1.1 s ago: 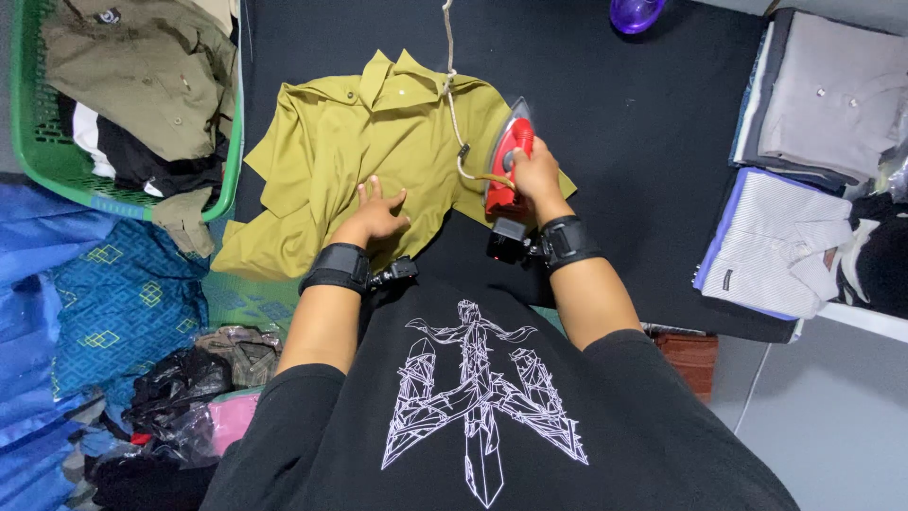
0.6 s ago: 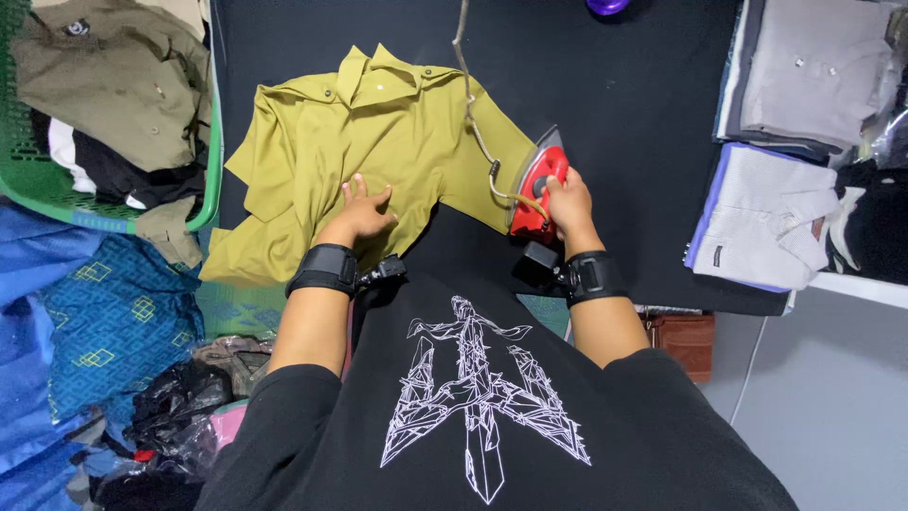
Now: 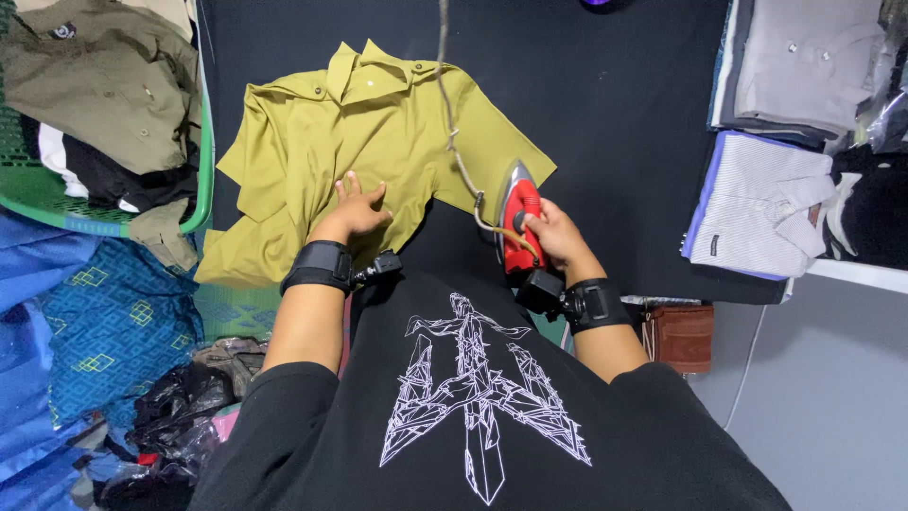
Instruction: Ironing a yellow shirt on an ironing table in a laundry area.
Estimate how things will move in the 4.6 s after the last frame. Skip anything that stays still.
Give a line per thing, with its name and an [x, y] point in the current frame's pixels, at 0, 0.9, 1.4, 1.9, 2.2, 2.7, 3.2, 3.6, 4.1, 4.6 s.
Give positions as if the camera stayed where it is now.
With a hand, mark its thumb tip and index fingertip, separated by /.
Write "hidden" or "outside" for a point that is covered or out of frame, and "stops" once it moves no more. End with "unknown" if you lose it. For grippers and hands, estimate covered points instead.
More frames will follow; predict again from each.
red clothes iron: [519, 217] [468, 211] [452, 196] [453, 197] [462, 160] [479, 138] [545, 192] [623, 120] [682, 47] [654, 77]
left hand: [391, 216]/[384, 184] [389, 215]/[382, 183] [388, 214]/[381, 181] [389, 216]/[383, 182] [390, 219]/[383, 185] [387, 218]/[380, 184] [391, 219]/[383, 182] [387, 214]/[378, 177] [386, 201]/[379, 173] [338, 145]/[300, 96]
right hand: [527, 215]/[522, 200] [470, 205]/[473, 194] [452, 190]/[461, 177] [455, 194]/[463, 178] [466, 151]/[474, 134] [483, 130]/[489, 113] [558, 177]/[553, 173] [624, 105]/[634, 98] [626, 62]/[649, 52] [610, 99]/[627, 92]

